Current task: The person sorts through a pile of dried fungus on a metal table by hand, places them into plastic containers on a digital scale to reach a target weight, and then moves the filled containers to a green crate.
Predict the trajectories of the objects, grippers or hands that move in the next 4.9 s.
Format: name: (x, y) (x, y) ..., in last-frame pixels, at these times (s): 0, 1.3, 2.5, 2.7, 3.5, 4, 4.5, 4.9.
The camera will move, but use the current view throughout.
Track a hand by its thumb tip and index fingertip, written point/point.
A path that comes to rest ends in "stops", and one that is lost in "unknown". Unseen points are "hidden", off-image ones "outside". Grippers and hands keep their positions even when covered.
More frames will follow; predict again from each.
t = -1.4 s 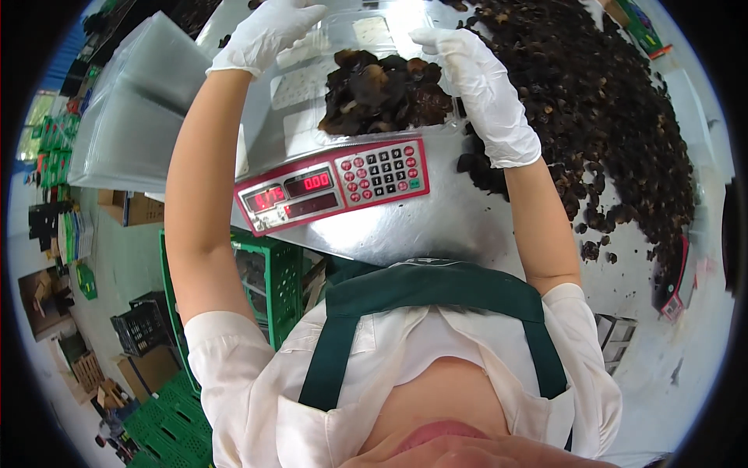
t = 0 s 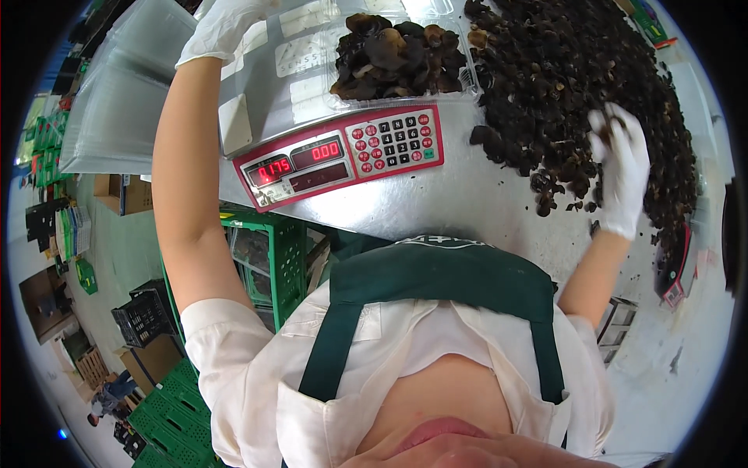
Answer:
clear plastic clamshell container: (397, 63) (397, 62) (347, 135) (299, 257) (252, 298) hidden hidden hidden
clear plastic clamshell container: hidden hidden hidden hidden hidden hidden (239, 24) (371, 51)
left hand: outside (350, 91)/(312, 8) (334, 209)/(288, 157) (259, 289)/(226, 236) (218, 259)/(214, 265) (83, 126)/(82, 127) (236, 88)/(239, 68) (361, 127)/(370, 76)
right hand: (613, 120)/(604, 105) (493, 65)/(453, 56) (441, 110)/(427, 81) (346, 190)/(322, 174) (465, 127)/(447, 117) (575, 193)/(567, 178) (551, 173)/(577, 145) (533, 150)/(535, 133)

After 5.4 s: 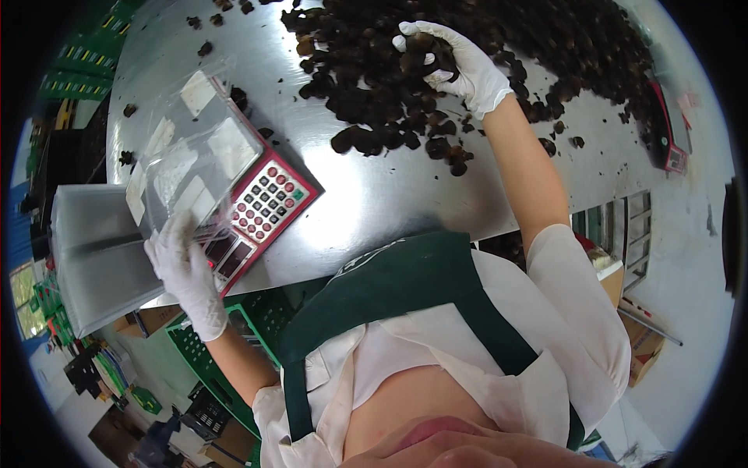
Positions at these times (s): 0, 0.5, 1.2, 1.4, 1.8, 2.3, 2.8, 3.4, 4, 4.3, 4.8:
handful of dark dried fungus: (425, 54) (224, 112) (208, 176) (208, 176) (208, 176) (208, 176) (208, 176) (208, 176) (208, 176) hidden hidden
handful of dark dried fungus: hidden hidden hidden hidden hidden hidden (378, 125) (361, 121) (337, 128) (198, 138) (196, 172)
handful of dark dried fungus: hidden hidden hidden hidden hidden hidden hidden hidden (426, 80) (430, 66) (401, 60)
left hand: (182, 239)/(181, 213) (202, 206)/(175, 184) (186, 210)/(175, 210) (174, 229)/(162, 226) (220, 216)/(204, 202) (191, 191)/(191, 181) (383, 158)/(365, 102) (356, 100)/(349, 98) (308, 104)/(331, 100) (201, 123)/(192, 111) (134, 196)/(120, 162)
right hand: (419, 28)/(397, 32) (178, 101)/(181, 117) (137, 169)/(154, 160) (162, 167)/(152, 153) (387, 174)/(392, 198) (502, 191)/(499, 156) (410, 142)/(408, 126) (367, 85)/(362, 45) (419, 50)/(422, 42) (424, 35)/(415, 29) (379, 23)/(377, 22)

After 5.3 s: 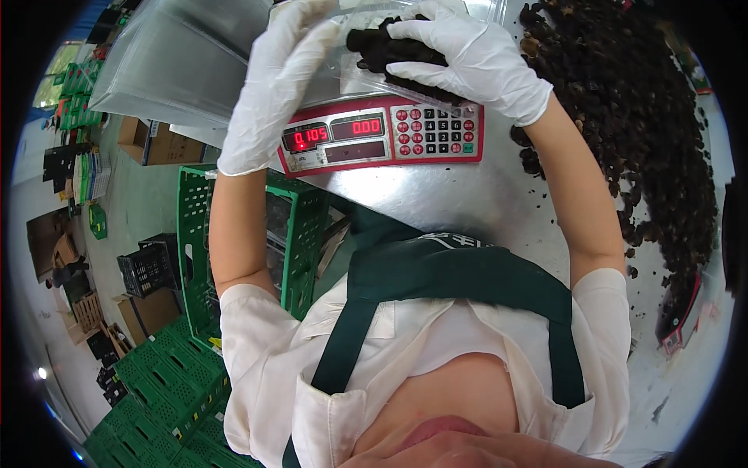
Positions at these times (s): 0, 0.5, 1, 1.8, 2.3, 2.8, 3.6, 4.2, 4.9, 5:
clear plastic clamshell container: (397, 56) (420, 52) (411, 48) (417, 49) stops
small clump of dark dried fungus: hidden hidden hidden (600, 143) (597, 217) (570, 196) outside hidden hidden hidden
left hand: (328, 23)/outside (380, 35)/(410, 11) (350, 8)/outside (256, 0)/outside (428, 69)/(439, 26) (573, 211)/(609, 190) outside (425, 73)/(421, 18) (298, 97)/(267, 49) (281, 96)/(250, 51)
right hand: (397, 64)/(400, 25) outside (430, 2)/outside (614, 142)/(598, 121) (605, 215)/(585, 211) (569, 192)/(546, 209) (593, 191)/(568, 204) (555, 188)/(570, 164) (516, 91)/(526, 84) (515, 82)/(526, 72)

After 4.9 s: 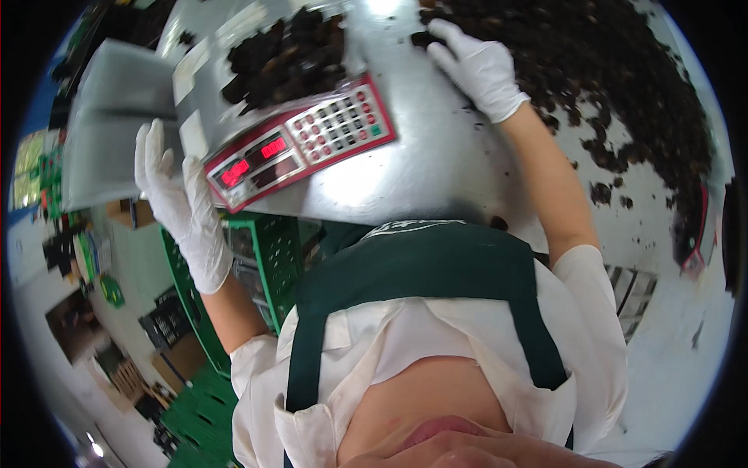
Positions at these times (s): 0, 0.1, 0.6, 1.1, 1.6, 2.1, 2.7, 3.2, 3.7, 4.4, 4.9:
clear plastic clamshell container: (286, 56) (286, 56) (286, 56) (286, 56) (299, 57) (301, 58) (340, 52) (308, 52) (333, 77) (286, 296) (278, 313)
small clump of dark dried fungus: (424, 40) (434, 39) (279, 13) outside (302, 4) outside (454, 129) (411, 95) (435, 128) (445, 152) (450, 166)
left hand: (192, 151)/(158, 123) (183, 153)/(148, 129) (181, 149)/(150, 127) (187, 136)/(160, 111) (175, 64)/(155, 31) (214, 31)/(203, 0) outside (235, 106)/(239, 61) (268, 163)/(238, 114) (258, 320)/(247, 282) (277, 322)/(269, 328)
right hand: (429, 49)/(439, 37) (429, 40)/(439, 26) outside outside outside outside (460, 85)/(432, 99) (364, 49)/(368, 90) (402, 95)/(403, 110) (271, 311)/(284, 300) (417, 134)/(414, 148)

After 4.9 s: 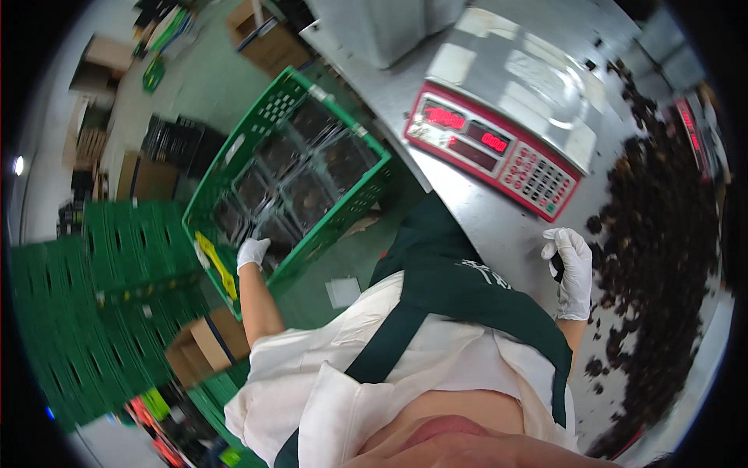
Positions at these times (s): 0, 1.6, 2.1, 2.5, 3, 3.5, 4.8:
clear plastic clamshell container: hidden (556, 85) (553, 94) (546, 90) (546, 90) (564, 102) (566, 113)
handful of dark dried fungus: hidden hidden hidden hidden (644, 304) (652, 207) (560, 120)
left hand: (268, 241)/(253, 238) (511, 104)/(535, 76) (510, 110)/(535, 83) (473, 63)/(484, 31) (443, 46)/(475, 24) (508, 129)/(538, 113) (580, 81)/(596, 35)
right hand: (559, 230)/(546, 235) (610, 341)/(608, 346) (632, 292)/(648, 294) (649, 286)/(658, 290) (663, 295)/(663, 289) (673, 183)/(663, 165) (644, 177)/(637, 160)

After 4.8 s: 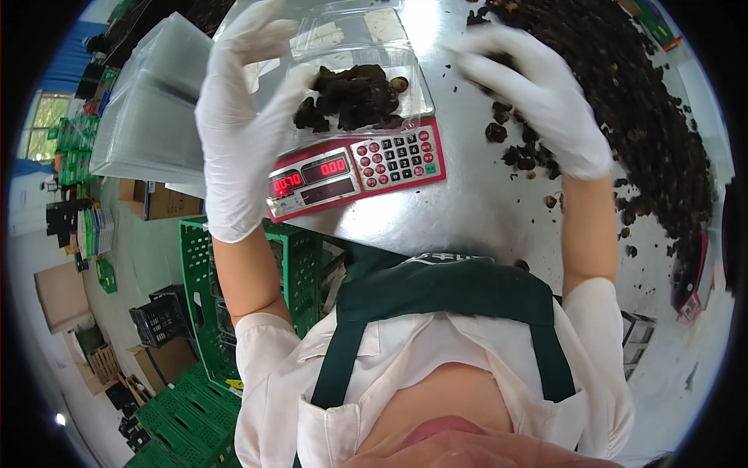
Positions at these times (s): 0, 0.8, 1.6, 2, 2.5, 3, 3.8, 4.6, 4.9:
left hand: (313, 64)/(276, 10) (349, 102)/(349, 59) (478, 209)/(503, 190) (476, 212)/(499, 192) (476, 207)/(500, 190) (479, 211)/(501, 193) (483, 210)/(504, 191) stops
right hand: (473, 63)/(458, 50) (566, 77)/(577, 69) (609, 224)/(615, 203) (547, 115)/(558, 90) (595, 213)/(614, 182) (596, 179)/(593, 171) (514, 131)/(529, 93) (530, 79)/(533, 73) (578, 89)/(570, 85)

